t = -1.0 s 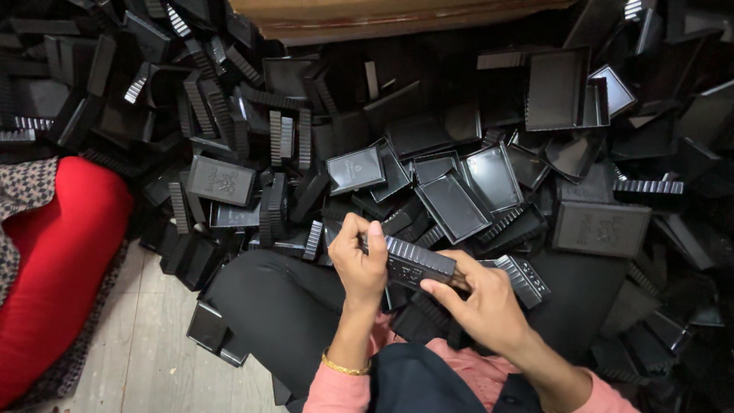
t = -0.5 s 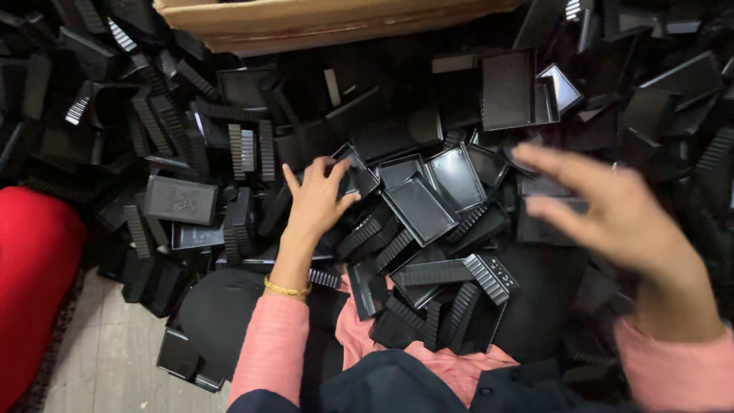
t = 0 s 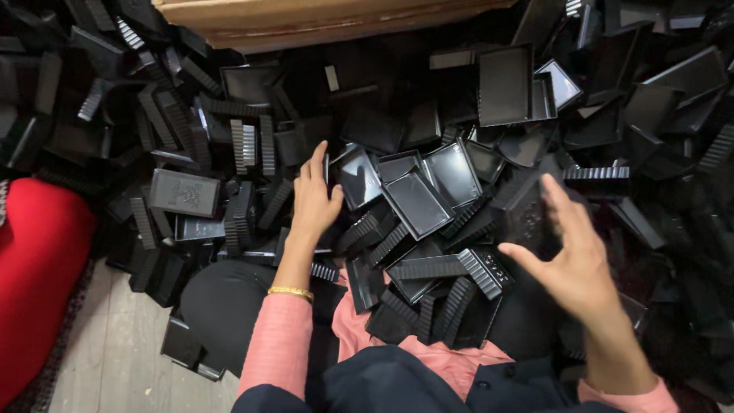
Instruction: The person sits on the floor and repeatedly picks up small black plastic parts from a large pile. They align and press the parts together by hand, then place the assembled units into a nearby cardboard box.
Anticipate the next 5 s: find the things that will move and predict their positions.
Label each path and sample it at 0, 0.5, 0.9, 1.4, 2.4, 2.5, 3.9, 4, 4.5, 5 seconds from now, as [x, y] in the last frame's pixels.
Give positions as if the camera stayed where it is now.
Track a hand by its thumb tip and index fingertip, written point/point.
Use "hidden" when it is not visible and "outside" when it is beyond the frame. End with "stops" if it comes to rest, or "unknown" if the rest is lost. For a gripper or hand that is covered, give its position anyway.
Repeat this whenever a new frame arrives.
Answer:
black embossed plastic lid: [530, 212] [397, 251] [402, 261] [375, 213] hidden hidden hidden hidden hidden hidden
black plastic case half: [326, 172] [365, 243] [389, 261] [370, 220] hidden hidden hidden hidden hidden hidden
shallow black plastic tray: [358, 177] [358, 177] [358, 177] [358, 177] [364, 255] [374, 250] [363, 208] [359, 214] [381, 261] [408, 248]
black plastic case half: [416, 204] [416, 204] [416, 204] [416, 204] [394, 237] [403, 230] [447, 177] [449, 210] [441, 218] [447, 238]
left hand: [338, 187]/[317, 139] [334, 223]/[364, 204] [373, 233]/[395, 212] [341, 211]/[346, 206] [339, 221]/[369, 206] [341, 223]/[369, 206] [355, 204]/[355, 171] [351, 227]/[347, 182] [357, 228]/[378, 212] [372, 207]/[405, 200]
right hand: [509, 247]/[550, 179] [398, 288]/[408, 220] [409, 279]/[406, 227] [411, 209]/[414, 189] [402, 272]/[411, 227] [405, 264]/[414, 217] [469, 179]/[479, 167] [471, 178]/[481, 170] [450, 201]/[447, 179] [435, 269]/[447, 209]

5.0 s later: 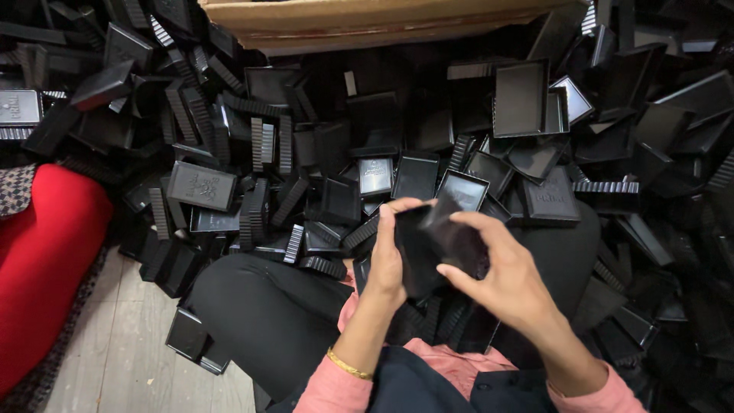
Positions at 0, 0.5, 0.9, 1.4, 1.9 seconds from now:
shallow black plastic tray: [415, 250] [420, 262] [471, 213] hidden hidden
black plastic case half: [456, 239] [430, 257] [475, 207] hidden hidden
glossy black plastic lid: [461, 195] [461, 195] [459, 203] [458, 210] [444, 208]
dark plastic tray: [536, 157] [536, 157] [536, 157] [566, 179] [480, 245]
left hand: [382, 209]/[414, 204] [396, 208]/[404, 229] [456, 179]/[431, 176] [442, 198]/[433, 184] [440, 198]/[453, 193]
right hand: [440, 272]/[455, 213] [433, 284]/[426, 253] [515, 217]/[510, 197] [581, 170]/[593, 161] [447, 272]/[485, 218]

